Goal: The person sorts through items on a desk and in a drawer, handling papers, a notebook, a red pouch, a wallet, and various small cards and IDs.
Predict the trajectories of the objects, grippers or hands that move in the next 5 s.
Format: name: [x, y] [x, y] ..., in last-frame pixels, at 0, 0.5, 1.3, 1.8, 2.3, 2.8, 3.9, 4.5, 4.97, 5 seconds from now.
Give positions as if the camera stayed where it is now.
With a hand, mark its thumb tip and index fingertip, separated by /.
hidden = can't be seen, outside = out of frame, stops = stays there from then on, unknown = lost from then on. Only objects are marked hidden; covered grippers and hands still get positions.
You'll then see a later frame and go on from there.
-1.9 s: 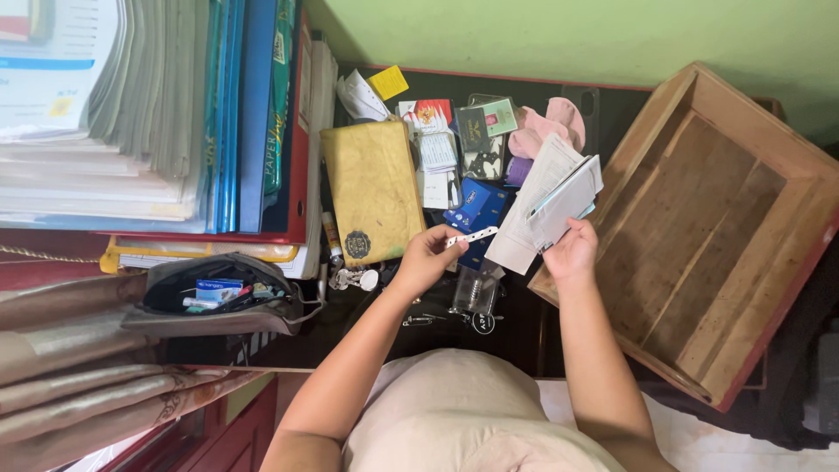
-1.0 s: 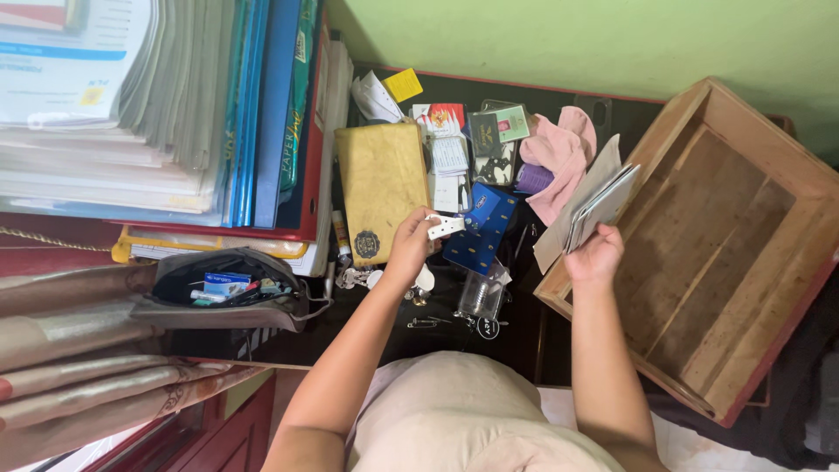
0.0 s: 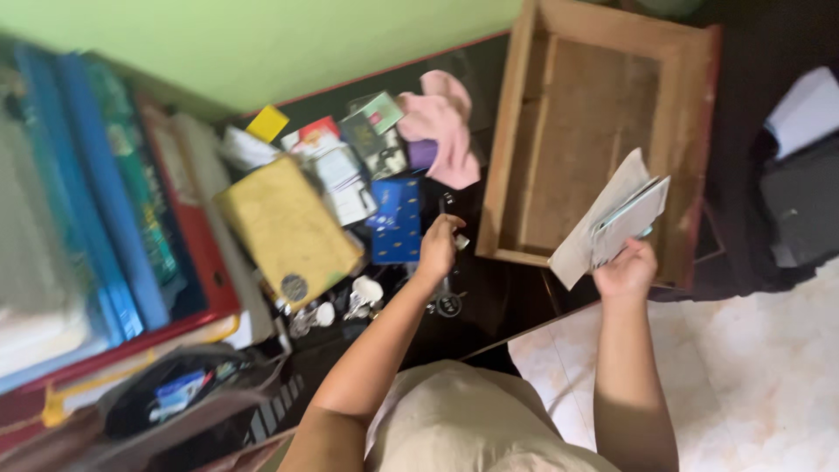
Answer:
small white plastic strap: [460, 240] [474, 123] [492, 42] stops
bundle of white papers and envelopes: [615, 220] [644, 188] [543, 156] [449, 188] [420, 219] [436, 233] [358, 224] hidden hidden hidden
yellow zippered pouch: [288, 229] [288, 229] [288, 229] [288, 229] [288, 229] [288, 226] [305, 245] [333, 261] [305, 263] [303, 264]
left hand: [452, 220]/[461, 226] [478, 124]/[460, 115] [502, 129]/[498, 128] [412, 202]/[428, 199] [345, 223]/[322, 213] [326, 206]/[306, 192] [335, 258]/[316, 244] [354, 257]/[334, 232] [310, 277]/[304, 255] [310, 277]/[306, 256]
right hand: [633, 240]/[628, 213] [668, 202]/[660, 179] [572, 152]/[562, 134] [475, 178]/[450, 147] [442, 219]/[426, 193] [450, 224]/[442, 205] [348, 207]/[343, 172] [350, 227]/[345, 223] [406, 205]/[428, 182] [407, 212]/[432, 186]

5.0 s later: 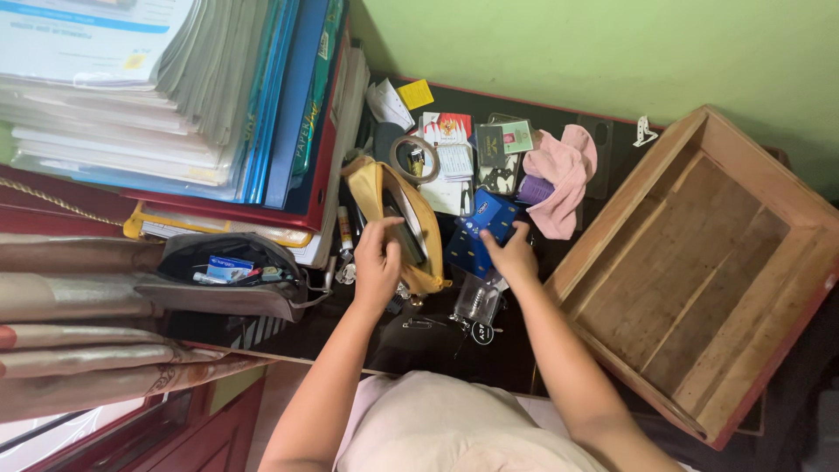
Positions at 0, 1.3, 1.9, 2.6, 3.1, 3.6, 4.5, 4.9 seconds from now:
yellow zippered pouch: [396, 227] [392, 245] [392, 244] [389, 244] [394, 249] [403, 250] stops
blue patterned booklet: [478, 239] [440, 212] [430, 230] [421, 232] [403, 227] hidden hidden hidden
left hand: [390, 241]/[398, 221] [385, 257]/[388, 241] [389, 254]/[404, 220] [392, 255]/[384, 238] [395, 248]/[392, 248] [403, 242]/[401, 233] [402, 225]/[405, 200] [401, 219]/[399, 198]
right hand: [483, 234]/[516, 224] [444, 222]/[457, 211] [441, 227]/[450, 215] [428, 250]/[443, 242] [408, 241]/[411, 221] [455, 212]/[450, 204] [461, 177]/[475, 172] [486, 182]/[489, 168]

